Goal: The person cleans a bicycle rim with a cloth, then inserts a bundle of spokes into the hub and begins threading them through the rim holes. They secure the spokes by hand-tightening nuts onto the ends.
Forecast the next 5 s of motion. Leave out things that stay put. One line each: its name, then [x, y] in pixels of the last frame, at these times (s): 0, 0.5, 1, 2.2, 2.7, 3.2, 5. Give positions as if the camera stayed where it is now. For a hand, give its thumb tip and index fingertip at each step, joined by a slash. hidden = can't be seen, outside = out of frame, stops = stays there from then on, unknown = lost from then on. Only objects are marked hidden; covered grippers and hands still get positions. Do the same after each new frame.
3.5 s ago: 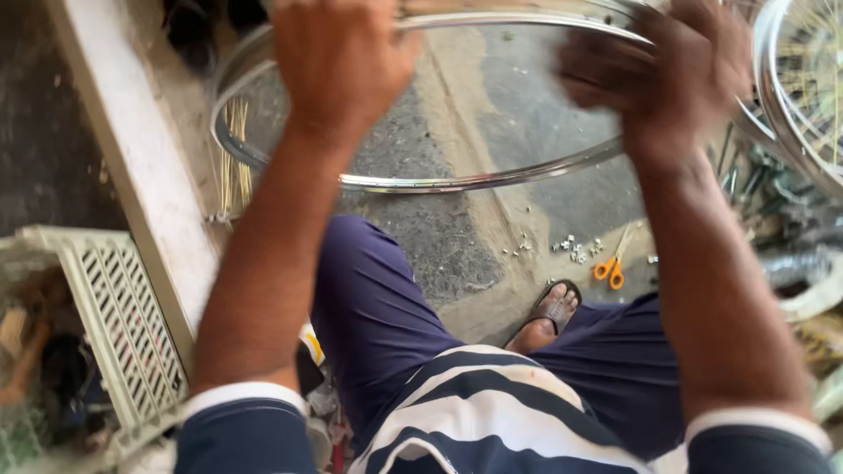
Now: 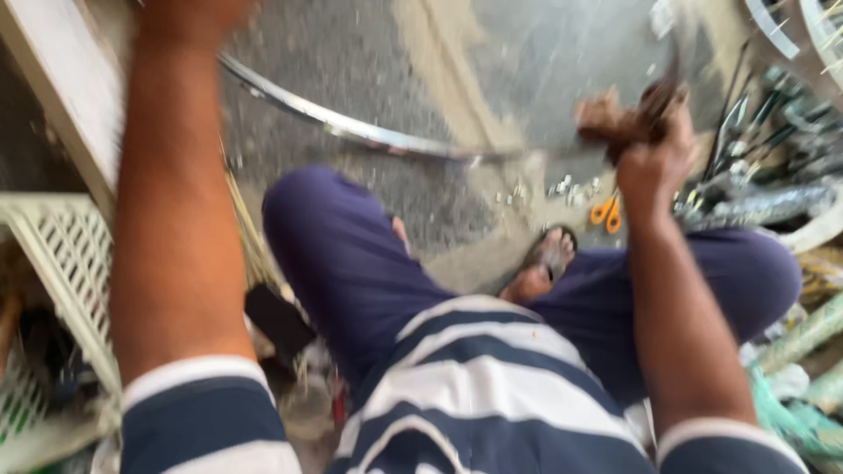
silver bicycle rim: [435, 39] [378, 12] [419, 16] [354, 55] [346, 64] [339, 73] [436, 53]
brown cleaning cloth: [626, 121] [634, 119] outside [594, 52] [591, 84] [588, 110] outside
right hand: [647, 129]/[642, 110] [645, 127]/[676, 111] [510, 15]/outside [600, 27]/[606, 6] unknown

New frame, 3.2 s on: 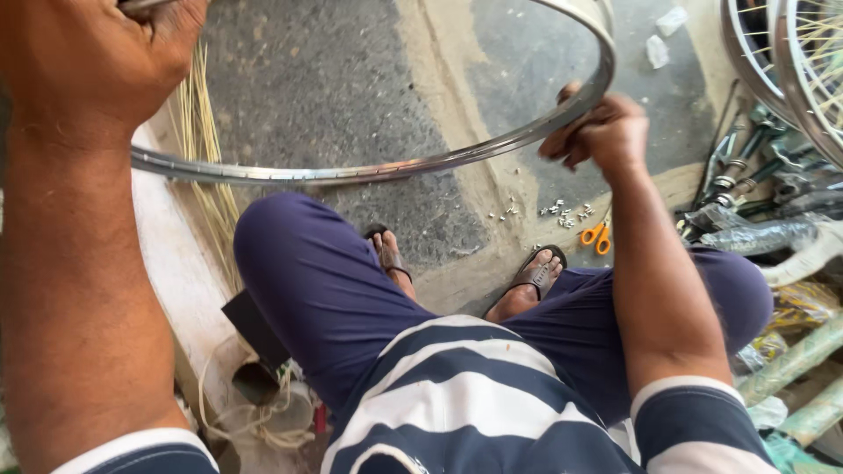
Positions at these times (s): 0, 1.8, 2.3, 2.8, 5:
silver bicycle rim: [316, 66] [425, 56] [415, 63] [405, 54] [400, 69]
brown cleaning cloth: [569, 125] outside [626, 15] [611, 62] [590, 55]
right hand: [595, 117]/[590, 97] outside outside [647, 37]/[638, 42] [649, 34]/[646, 40]

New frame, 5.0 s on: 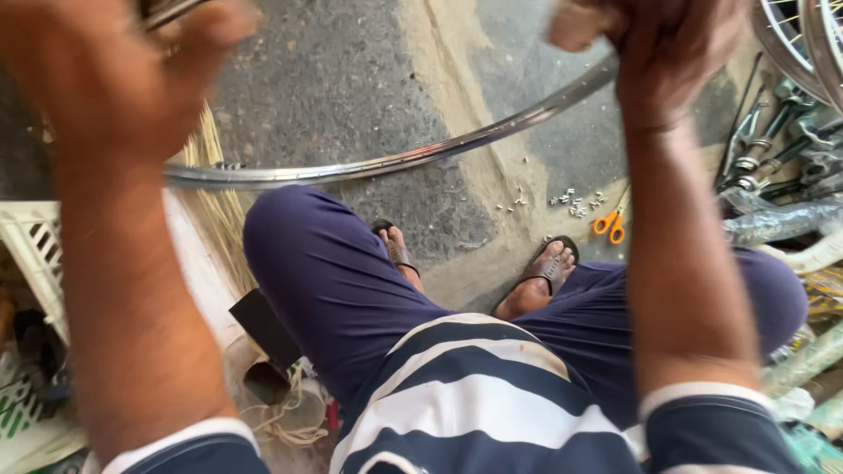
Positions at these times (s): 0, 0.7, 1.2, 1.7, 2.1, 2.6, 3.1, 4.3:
silver bicycle rim: [356, 59] [385, 20] outside outside outside outside [457, 23] [463, 32]
brown cleaning cloth: [590, 24] outside hidden hidden hidden hidden hidden hidden
left hand: [227, 47]/[165, 20] outside unknown
right hand: outside/[659, 3] outside [767, 209]/[791, 196] [779, 197]/[806, 189] [461, 264]/[459, 218] [458, 251]/[470, 207] [465, 240]/[476, 216] [458, 231]/[478, 198]

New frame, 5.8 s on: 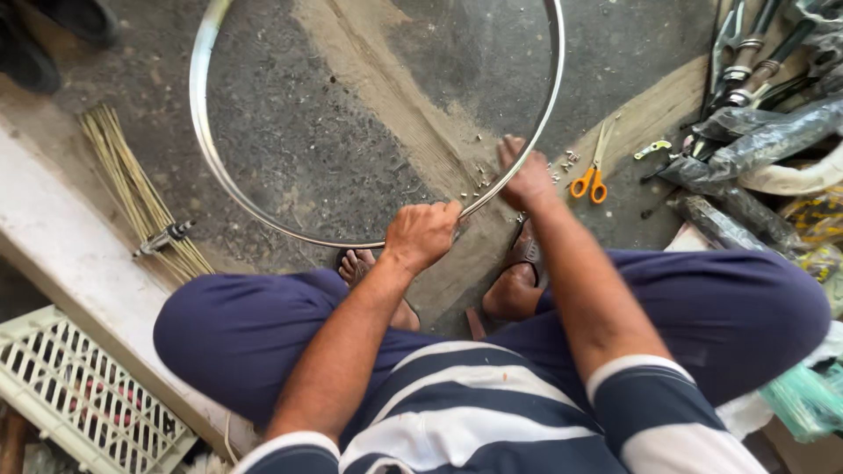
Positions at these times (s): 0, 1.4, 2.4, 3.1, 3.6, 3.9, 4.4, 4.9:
silver bicycle rim: [377, 72] [352, 103] [382, 79] [357, 66] stops
wheel hub with bundle of brass-coloured spokes: [165, 238] [165, 238] [165, 238] [138, 255] [156, 231] [138, 250] outside [268, 321]
left hand: [453, 216]/[447, 217] [436, 201]/[435, 202] [445, 226]/[434, 213] [140, 205]/[65, 221] [140, 195]/[89, 194] [111, 208]/[74, 213] outside [51, 254]/outside
right hand: [492, 174]/[501, 139] [527, 233]/[535, 231] [525, 169]/[536, 153] [503, 276]/[493, 251] [481, 289]/[481, 270] [470, 289]/[475, 262] [411, 348]/[407, 304] [308, 380]/[264, 367]

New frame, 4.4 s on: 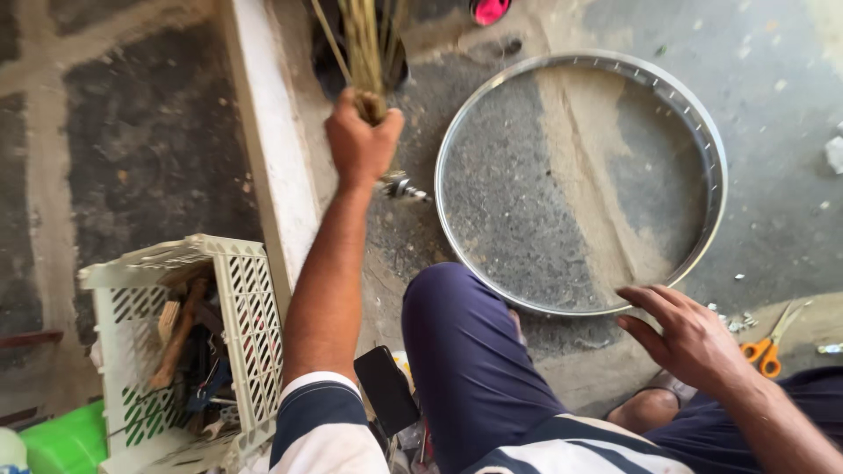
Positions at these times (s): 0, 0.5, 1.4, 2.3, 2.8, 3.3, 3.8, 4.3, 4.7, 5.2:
wheel hub with bundle of brass-coloured spokes: [395, 187] [592, 216] [582, 250] [607, 245] [599, 240] [670, 230] [729, 219] [585, 196] [549, 247] [558, 226]
left hand: [390, 111]/[376, 109] [640, 112]/[611, 115] [642, 161]/[628, 156] [644, 150]/[632, 158] [631, 138]/[612, 150] [758, 125]/[720, 136] outside [604, 97]/[600, 107] [552, 198]/[540, 195] [556, 222]/[548, 224]
right hand: [621, 323]/[622, 293] [639, 232]/[629, 211] [632, 267]/[630, 252] [703, 325]/[697, 318] outside [659, 301]/[691, 192] [684, 281]/[693, 185] [599, 303]/[606, 312] [586, 329]/[593, 337] [579, 310]/[580, 312]

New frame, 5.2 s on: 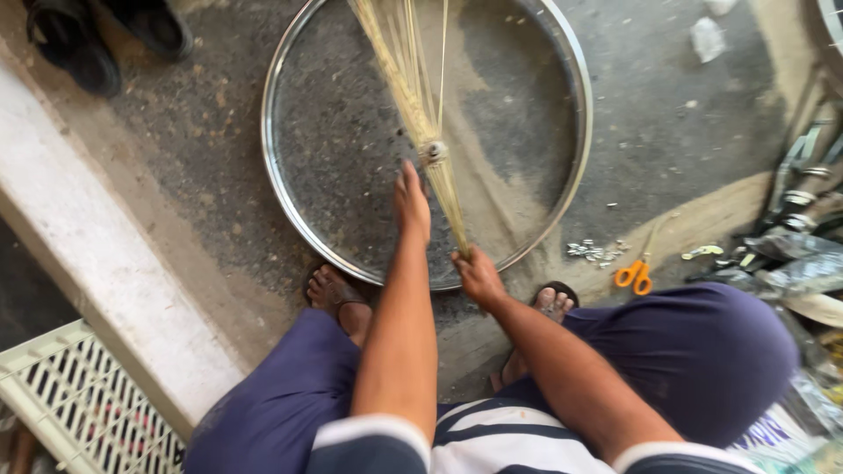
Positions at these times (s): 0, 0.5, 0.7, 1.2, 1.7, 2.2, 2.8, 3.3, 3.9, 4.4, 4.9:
wheel hub with bundle of brass-coloured spokes: [433, 151] [422, 147] [431, 149] [447, 161] [436, 161] [451, 156] [446, 154] [438, 149] stops
left hand: [417, 167]/[414, 164] [449, 212]/[438, 201] [454, 217]/[448, 211] [469, 237]/[460, 231] [456, 234]/[451, 229] [453, 234]/[442, 219] [456, 227]/[448, 215] [466, 211]/[463, 207] [456, 204]/[458, 202] [459, 217]/[445, 198] [461, 212]/[443, 196]
right hand: [456, 259]/[459, 258] [449, 276]/[442, 261] [472, 219]/[467, 211] [455, 193]/[453, 192] [457, 190]/[460, 186] [437, 199]/[437, 203] [446, 161]/[451, 133] [426, 154]/[430, 134] [451, 166]/[457, 162] [464, 163]/[460, 150] [456, 167]/[459, 157]

